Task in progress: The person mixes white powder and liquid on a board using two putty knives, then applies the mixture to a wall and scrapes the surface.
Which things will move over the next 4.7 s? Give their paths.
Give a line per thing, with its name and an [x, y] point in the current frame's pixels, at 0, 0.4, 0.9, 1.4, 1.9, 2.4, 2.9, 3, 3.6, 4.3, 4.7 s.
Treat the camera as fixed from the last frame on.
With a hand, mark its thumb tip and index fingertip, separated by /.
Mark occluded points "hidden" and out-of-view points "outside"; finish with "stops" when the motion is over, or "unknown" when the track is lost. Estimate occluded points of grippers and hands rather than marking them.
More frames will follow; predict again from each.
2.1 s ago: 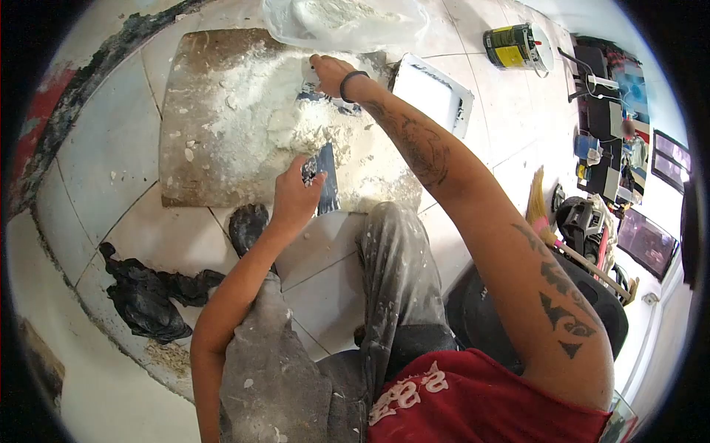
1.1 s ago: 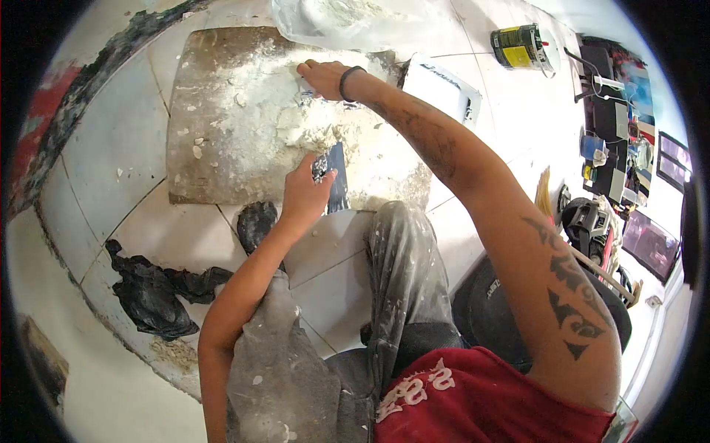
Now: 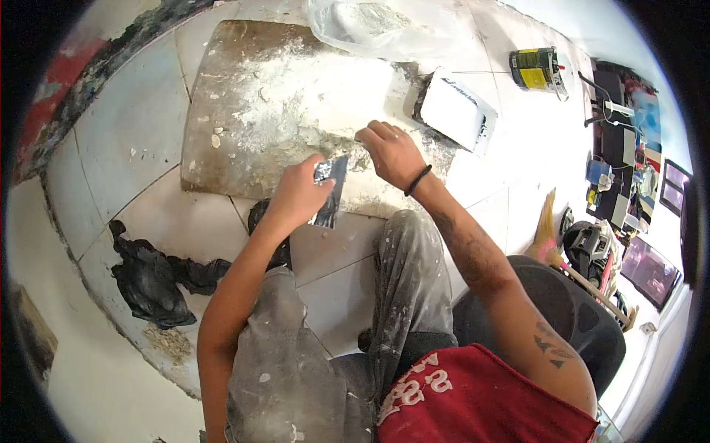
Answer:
blue steel putty knife: [330, 190] [329, 154] [330, 145] [332, 160] [392, 139] [329, 141] [322, 187] [311, 186] [311, 218] stops
gray steel putty knife: [361, 141] [383, 144] [383, 143] [371, 143] [372, 162] [378, 163] [403, 142] [394, 160] [389, 181] [369, 130] [364, 142]
left hand: [332, 181]/[320, 160] [327, 148]/[311, 133] [317, 133]/[312, 129] [320, 140]/[319, 141] [355, 142]/[353, 142] [355, 175]/[351, 174] [320, 187]/[316, 191] [291, 183]/[289, 188] [298, 205]/[291, 205] stops
right hand: [374, 146]/[364, 138] [391, 133]/[401, 118] [391, 147]/[396, 123] [390, 159]/[378, 148] [386, 181]/[381, 174] [405, 182]/[389, 167] [415, 157]/[402, 142] [410, 170]/[396, 156] [398, 193]/[389, 186] [397, 138]/[379, 130] [383, 149]/[374, 145]

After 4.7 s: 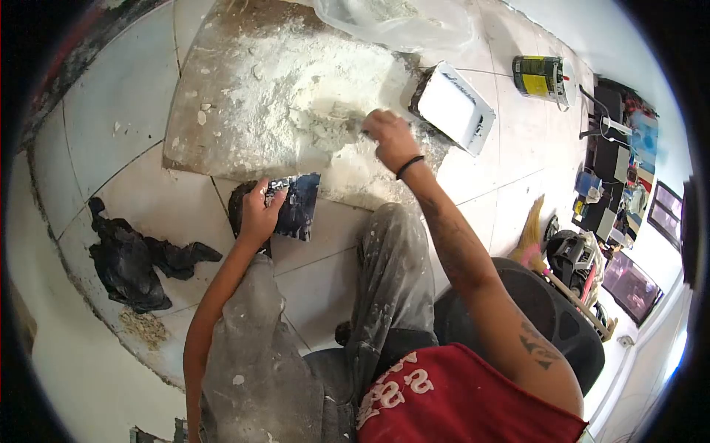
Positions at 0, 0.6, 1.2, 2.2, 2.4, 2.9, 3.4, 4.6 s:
blue steel putty knife: [296, 205] [295, 204] [296, 205] [295, 206] [295, 206] [295, 207] [296, 206] [333, 128]
gray steel putty knife: [357, 130] [353, 121] [353, 114] [345, 109] [349, 130] [346, 106] [345, 100] [394, 137]
left hand: [284, 190]/[276, 191] [283, 191]/[273, 188] [285, 192]/[275, 187] [284, 189]/[278, 186] [283, 190]/[276, 188] [281, 192]/[275, 187] [283, 192]/[273, 186] [331, 123]/[315, 105]
right hand: [377, 138]/[367, 133] [375, 131]/[364, 130] [373, 123]/[364, 123] [366, 113]/[355, 112] [371, 122]/[361, 123] [364, 110]/[351, 110] [365, 105]/[352, 104] [404, 129]/[416, 115]

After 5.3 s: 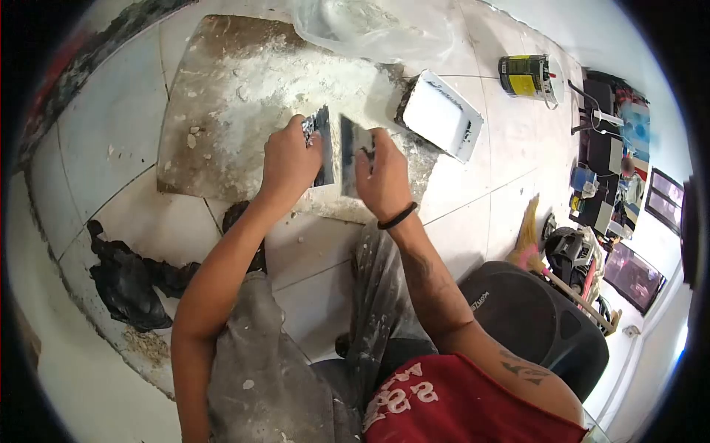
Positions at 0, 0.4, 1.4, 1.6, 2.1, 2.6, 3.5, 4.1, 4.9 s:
blue steel putty knife: [321, 144] [315, 142] [312, 154] [312, 163] [332, 166] [344, 200] [287, 230] stops
gray steel putty knife: [354, 156] [351, 174] [356, 183] [335, 175] [405, 153] [361, 161] [352, 189] [312, 169] [340, 157]
left hand: [318, 133]/[305, 124] [305, 131]/[293, 122] [299, 138]/[298, 141] [305, 144]/[307, 144] [308, 171]/[307, 166] [333, 207]/[326, 212] [277, 228]/[272, 223] stops
right hand: [362, 155]/[369, 135] [365, 187]/[365, 163] [370, 194]/[359, 175] [354, 205]/[346, 186] [425, 168]/[419, 152] [382, 176]/[371, 165] [345, 214]/[342, 207] [342, 175]/[330, 164] [363, 163]/[348, 156]

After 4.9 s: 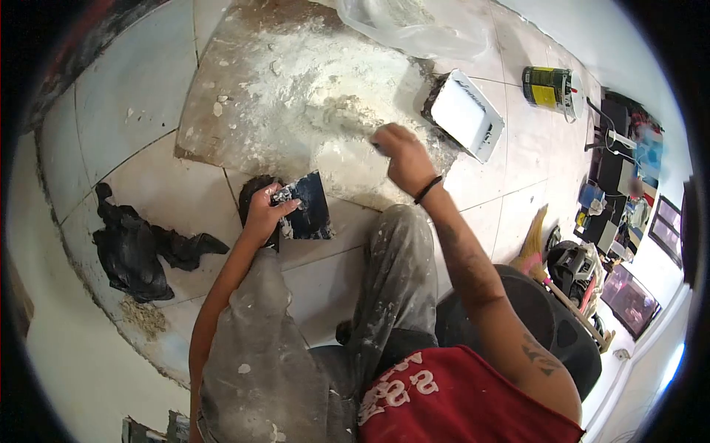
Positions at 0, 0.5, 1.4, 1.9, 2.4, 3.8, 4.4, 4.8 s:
blue steel putty knife: [304, 206] [305, 207] [306, 207] [292, 205] [292, 210] [309, 207] [307, 206] [312, 163]
gray steel putty knife: [372, 140] [369, 136] [371, 125] [378, 129] [374, 129] [364, 111] [358, 103] [394, 122]
left hand: [297, 202]/[292, 200] [297, 202]/[289, 200] [298, 202]/[291, 201] [285, 199]/[280, 188] [280, 207]/[289, 196] [301, 200]/[295, 193] [300, 201]/[295, 193] [304, 160]/[303, 152]
right hand: [392, 148]/[379, 139] [381, 148]/[372, 141] [381, 142]/[375, 136] [371, 141]/[373, 141] [361, 139]/[361, 140] [373, 116]/[374, 116] [371, 111]/[371, 110] [411, 128]/[412, 128]

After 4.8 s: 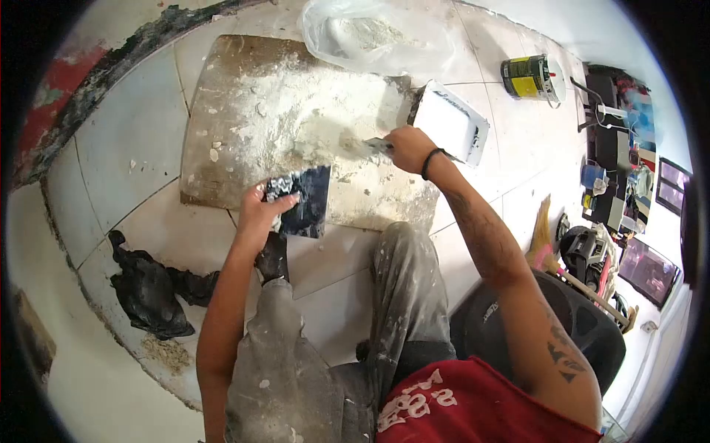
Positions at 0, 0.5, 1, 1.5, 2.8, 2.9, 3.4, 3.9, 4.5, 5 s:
blue steel putty knife: [304, 200] [372, 153] [367, 142] [342, 154] [335, 168] [348, 179] [296, 223] stops
gray steel putty knife: [377, 147] [384, 171] [378, 153] [367, 165] [364, 176] [376, 157] [357, 181] [356, 180] [351, 165] [349, 158]
left hand: [296, 199]/[294, 191] [365, 168]/[359, 165] [365, 156]/[359, 155] [337, 147]/[330, 149] [354, 206]/[352, 205] [351, 207]/[348, 208] [285, 221]/[282, 217] [289, 222]/[283, 222] [290, 224]/[283, 224] [289, 227]/[283, 228]
right hand: [395, 150]/[395, 150] [384, 168]/[389, 163] [375, 164]/[380, 167] [383, 179]/[387, 171] [396, 190]/[384, 176] [397, 167]/[385, 155] [378, 192]/[365, 182] [366, 182]/[356, 180] [366, 164]/[357, 163] [369, 161]/[357, 163]

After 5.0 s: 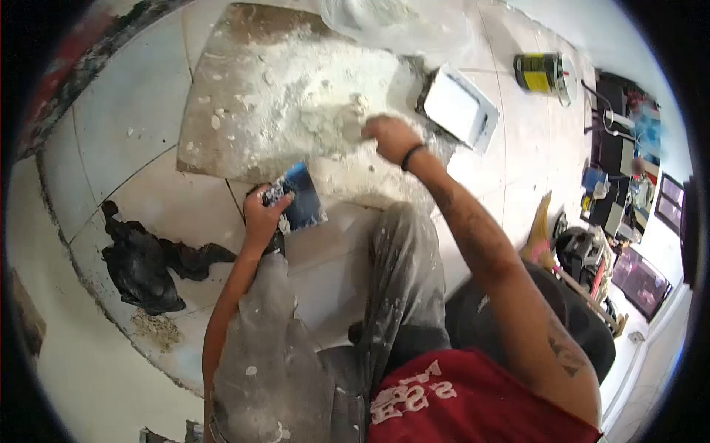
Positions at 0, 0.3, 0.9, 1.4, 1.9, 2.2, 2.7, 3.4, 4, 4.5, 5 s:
blue steel putty knife: [297, 198] [297, 200] [298, 198] [297, 199] [296, 198] [294, 198] [294, 197] [293, 196] [326, 145] [310, 126] [303, 132]
gray steel putty knife: [357, 132] [359, 127] [362, 116] [367, 117] [363, 128] [383, 120] [365, 149] [383, 147] [393, 164] [413, 132] [375, 173]
left hand: [290, 199]/[284, 200] [290, 196]/[284, 196] [290, 196]/[286, 195] [290, 194]/[284, 192] [288, 195]/[283, 196] [287, 195]/[281, 199] [287, 194]/[283, 195] [283, 191]/[283, 189] [318, 129]/[325, 121] [283, 118]/[293, 112] [276, 109]/[285, 104]
right hand: [377, 137]/[364, 137] [378, 129]/[362, 127] [380, 130]/[366, 128] [382, 120]/[370, 118] [382, 133]/[370, 128] [402, 131]/[390, 120] [383, 154]/[373, 152] [402, 148]/[386, 143] [402, 183]/[390, 151] [423, 163]/[420, 126] [381, 181]/[361, 151]

